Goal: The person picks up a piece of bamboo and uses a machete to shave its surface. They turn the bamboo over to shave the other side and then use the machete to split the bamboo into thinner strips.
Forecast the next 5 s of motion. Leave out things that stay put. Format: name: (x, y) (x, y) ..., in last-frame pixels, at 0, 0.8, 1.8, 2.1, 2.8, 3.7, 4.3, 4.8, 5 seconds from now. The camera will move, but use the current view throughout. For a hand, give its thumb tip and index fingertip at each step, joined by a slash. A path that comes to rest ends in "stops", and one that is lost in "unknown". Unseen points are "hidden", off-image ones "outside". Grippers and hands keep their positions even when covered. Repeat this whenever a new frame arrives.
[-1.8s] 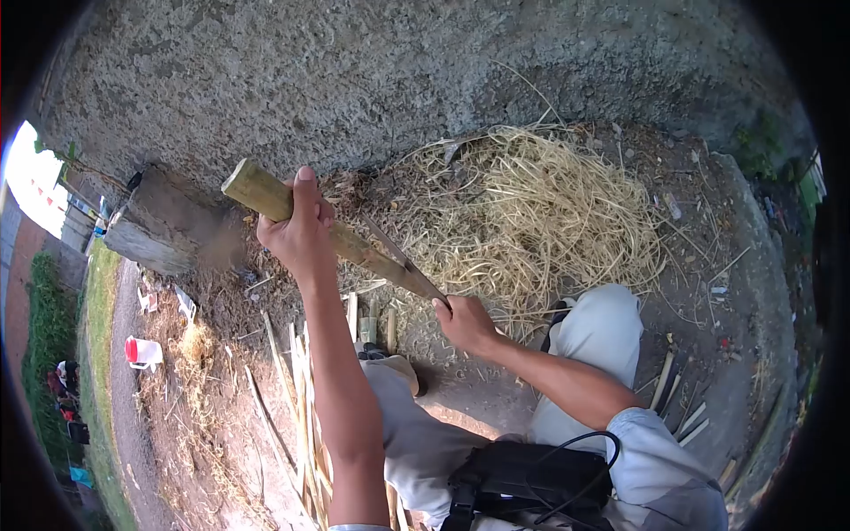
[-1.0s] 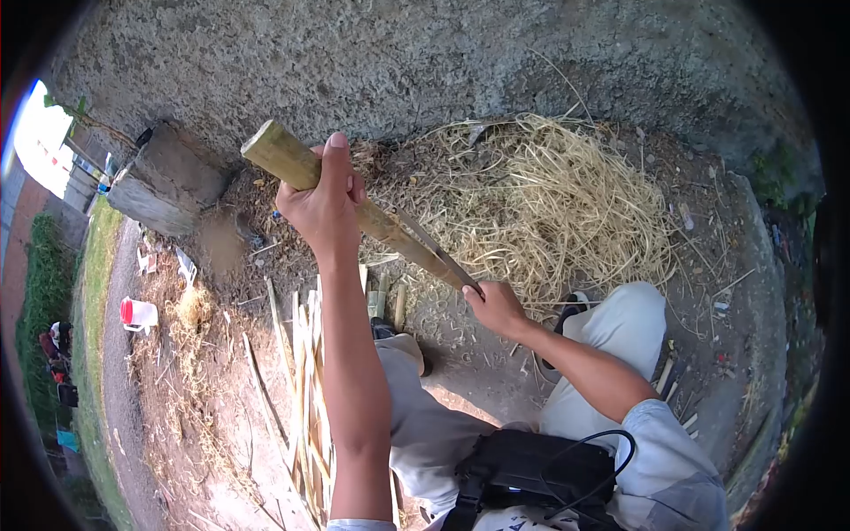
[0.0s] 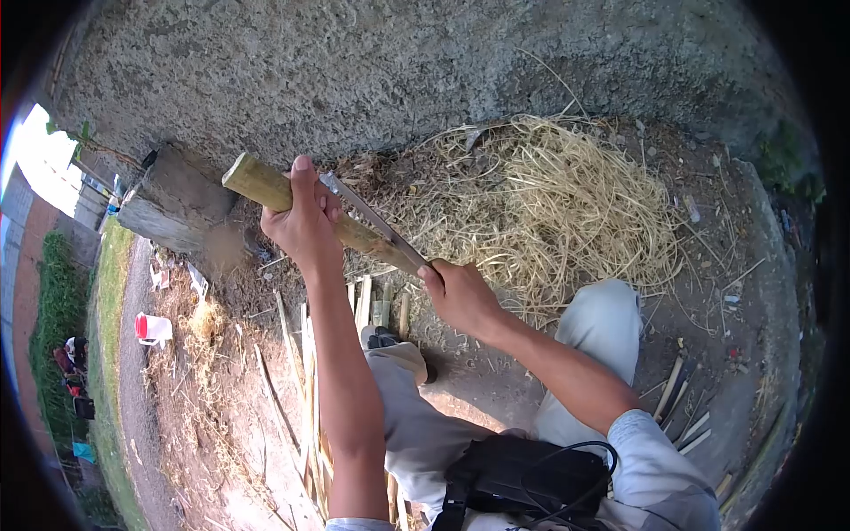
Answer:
flat bamboo slat: (356, 235) (371, 234) (365, 242) (372, 248) (359, 242) (345, 239) stops
machete with wooden handle: (392, 236) (407, 231) (428, 253) (433, 256) (436, 267) (431, 262) (462, 287) stops
left hand: (303, 155)/(314, 181) (333, 142)/(341, 173) (333, 143)/(339, 168) (336, 142)/(343, 167) (310, 155)/(318, 182) (293, 159)/(302, 182) (300, 157)/(309, 184) (304, 154)/(312, 177) (300, 156)/(311, 174)
right hand: (427, 272)/(430, 276) (436, 270)/(424, 231) (455, 289)/(447, 257) (455, 293)/(449, 258) (458, 303)/(450, 270) (463, 301)/(455, 268) (484, 313)/(473, 287) (491, 319)/(482, 293) (480, 318)/(474, 293)

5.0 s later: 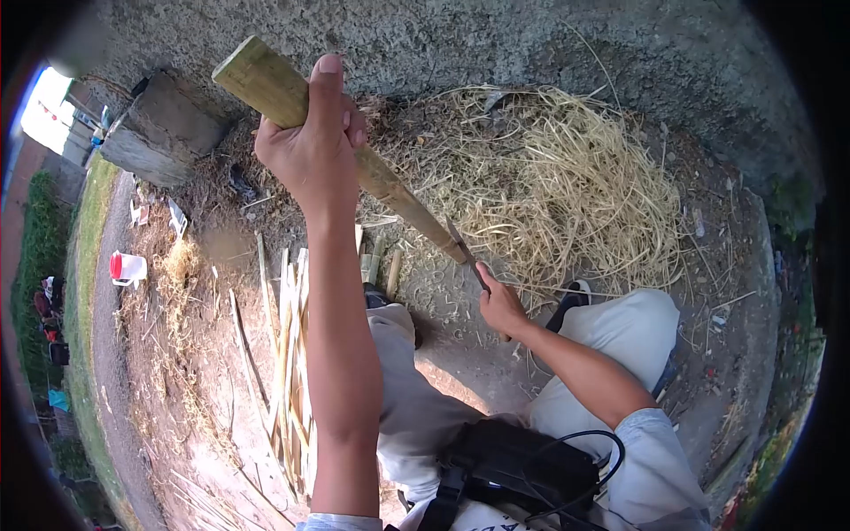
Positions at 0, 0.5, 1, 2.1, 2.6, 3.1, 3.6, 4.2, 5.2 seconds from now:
flat bamboo slat: (376, 175) (419, 153) (471, 162) (436, 192) (411, 173) (396, 183) (411, 181) (426, 179) (404, 194)
machete with wooden handle: (469, 256) (456, 208) (496, 189) (454, 214) (455, 231) (442, 221) (441, 204) (459, 236) (450, 231)
left hand: (328, 61)/(336, 89) (352, 54)/(382, 65) (430, 30)/(420, 23) (356, 71)/(377, 70) (329, 72)/(352, 69) (292, 75)/(322, 72) (328, 71)/(352, 64) (375, 52)/(391, 52) (321, 79)/(353, 73)
right hand: (485, 292)/(480, 263) (480, 251)/(476, 210) (509, 230)/(507, 185) (479, 266)/(474, 223) (478, 272)/(473, 232) (466, 265)/(459, 223) (470, 260)/(464, 215) (475, 275)/(476, 235) (470, 276)/(467, 240)

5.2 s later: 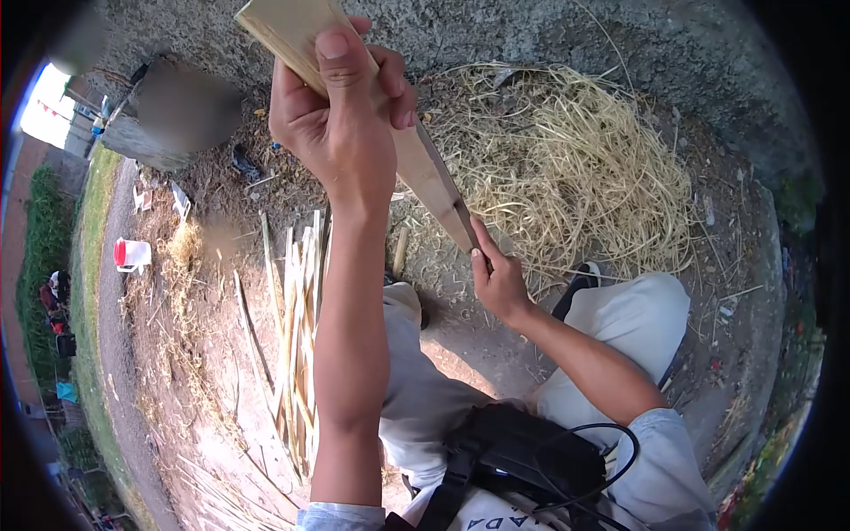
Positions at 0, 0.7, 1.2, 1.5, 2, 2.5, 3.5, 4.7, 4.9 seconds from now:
flat bamboo slat: (412, 159) (402, 158) (387, 154) (387, 156) (376, 151) (331, 161) (343, 162) (356, 162) (367, 162)
machete with wooden handle: (460, 207) (459, 218) (473, 238) (480, 252) (470, 235) (441, 217) (452, 222) (470, 247) (461, 230)
left hand: (318, 34)/(355, 32) (302, 47)/(338, 40) (287, 42)/(323, 37) (285, 46)/(324, 44) (266, 47)/(307, 47) (212, 94)/(249, 84) (213, 104)/(265, 86) (244, 84)/(283, 75) (253, 84)/(298, 72)
right hand: (480, 255)/(477, 217) (485, 269)/(479, 234) (495, 267)/(486, 239) (497, 284)/(490, 254) (491, 270)/(485, 239) (461, 253)/(458, 223) (471, 262)/(467, 235) (483, 281)/(480, 254) (485, 278)/(480, 250)

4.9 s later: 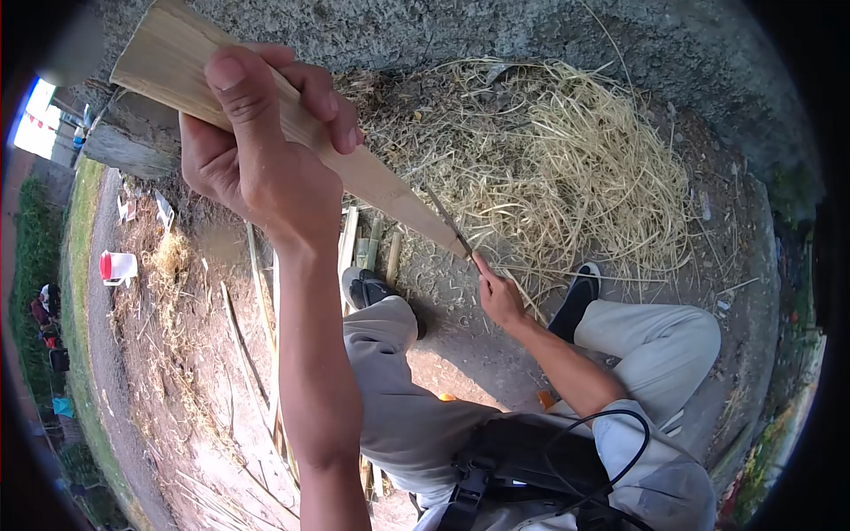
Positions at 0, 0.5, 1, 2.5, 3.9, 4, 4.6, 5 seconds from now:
flat bamboo slat: (371, 179) (385, 173) (368, 173) (332, 173) (508, 105) (506, 104) (519, 106) (517, 105)
machete with wooden handle: (460, 236) (479, 265) (483, 267) (511, 228) (539, 100) (538, 99) (539, 92) (529, 94)
left hand: (212, 78)/(276, 60) (226, 60)/(295, 49) (212, 74)/(268, 58) (187, 75)/(264, 69) outside/(528, 7) outside/(529, 10) (513, 7)/(543, 21) (525, 8)/(548, 22)
right hand: (485, 286)/(480, 257) (492, 300)/(488, 273) (503, 306)/(497, 281) (518, 263)/(526, 282) (487, 172)/(513, 155) stops

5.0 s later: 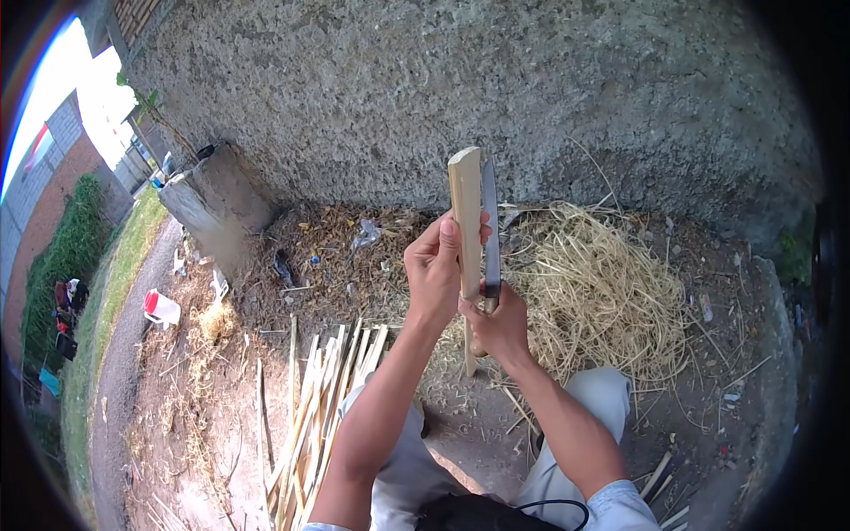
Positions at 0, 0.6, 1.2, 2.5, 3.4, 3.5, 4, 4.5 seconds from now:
flat bamboo slat: (469, 262) (469, 268) (469, 266) (454, 276) (571, 265) (578, 268) (584, 275) (559, 264)
machete with wooden handle: (491, 250) (486, 265) (486, 261) (477, 272) (631, 255) (645, 268) (644, 262) (638, 247)
left hand: (449, 220)/(476, 215) (463, 243)/(475, 210) (470, 238)/(471, 207) (462, 235)/(430, 216) (448, 270)/(434, 241) (433, 285)/(423, 251) (383, 252)/(346, 259) (363, 250)/(368, 248)
right hand: (458, 304)/(478, 294) (455, 310)/(476, 298) (455, 308)/(476, 294) (452, 311)/(465, 305) (593, 245)/(591, 250) (620, 247)/(615, 252) (678, 266)/(644, 265) (667, 261)/(640, 255)

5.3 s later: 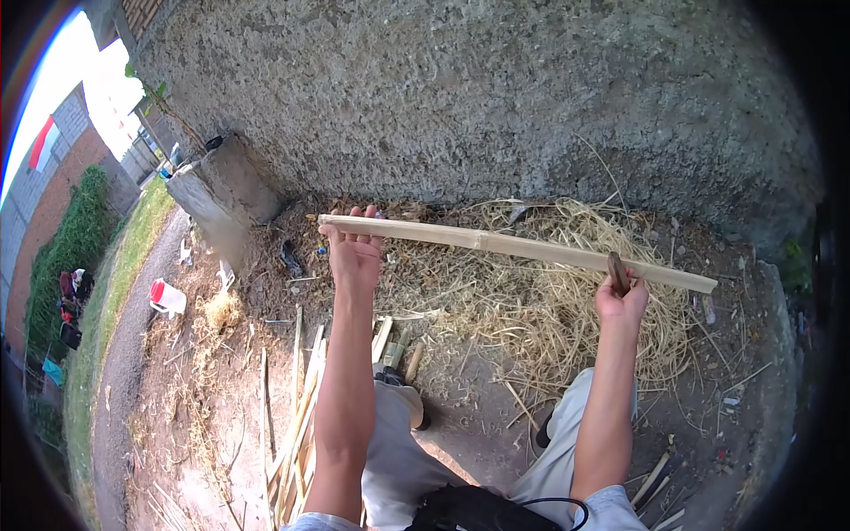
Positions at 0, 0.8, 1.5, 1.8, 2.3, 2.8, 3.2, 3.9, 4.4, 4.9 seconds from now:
flat bamboo slat: (518, 247) (514, 252) (500, 243) (498, 254) (486, 256) (400, 276) (438, 279) (449, 280) (441, 298) (433, 303)
machete with wooden handle: (616, 267) (613, 275) (613, 267) (608, 270) (595, 272) (616, 274) (504, 263) (474, 290) (472, 297) (469, 300)
left hand: (321, 225)/(341, 212) (307, 232)/(329, 218) (313, 218)/(320, 211) (307, 223)/(324, 217) (316, 218)/(336, 220) (363, 211)/(361, 249) (441, 207)/(433, 235) (453, 198)/(450, 226) (445, 201)/(447, 230) (436, 202)/(439, 229)
right hand: (640, 274)/(630, 265) (668, 273)/(636, 266) (635, 248)/(630, 250) (631, 252)/(624, 258) (615, 255)/(609, 260) (591, 263)/(590, 259) (510, 290)/(501, 293) (488, 312)/(478, 318) (480, 318)/(472, 318) (472, 322)/(465, 323)

